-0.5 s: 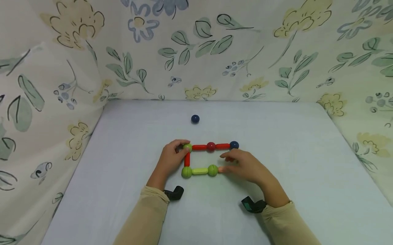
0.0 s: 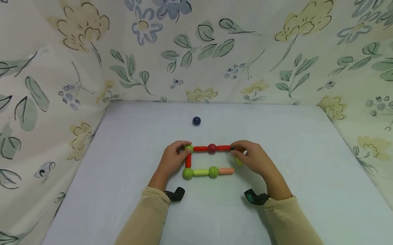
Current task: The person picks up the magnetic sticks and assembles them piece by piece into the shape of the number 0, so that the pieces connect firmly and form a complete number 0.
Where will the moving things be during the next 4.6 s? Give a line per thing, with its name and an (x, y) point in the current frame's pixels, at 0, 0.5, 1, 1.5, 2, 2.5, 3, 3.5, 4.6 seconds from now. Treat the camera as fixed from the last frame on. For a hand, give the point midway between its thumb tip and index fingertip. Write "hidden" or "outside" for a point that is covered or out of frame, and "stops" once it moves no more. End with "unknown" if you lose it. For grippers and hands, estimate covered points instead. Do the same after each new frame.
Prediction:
dark blue magnetic ball: (196, 121) (197, 121) (207, 128) (244, 139) (242, 170) (238, 170) (238, 172) (239, 172) (242, 160)
peach magnetic stick: (227, 171) (227, 171) (227, 171) (227, 171) (227, 171) (227, 171) (226, 173) (226, 173) (230, 163)
right hand: (231, 150) (198, 124) (205, 128) (241, 141) (240, 173) (236, 169) (237, 154) (236, 153) (237, 161)

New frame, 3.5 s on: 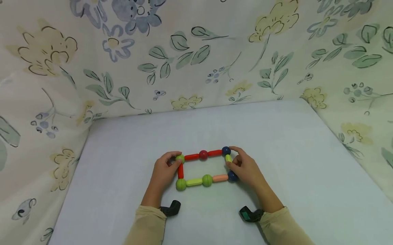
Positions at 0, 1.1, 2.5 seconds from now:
magnetic stick and ball frame: (204, 167) (205, 162) (200, 158)
dark blue magnetic ball: (233, 176) (234, 163) (212, 136)
peach magnetic stick: (220, 178) (223, 168) (212, 146)
right hand: (228, 157) (230, 165) (212, 171)

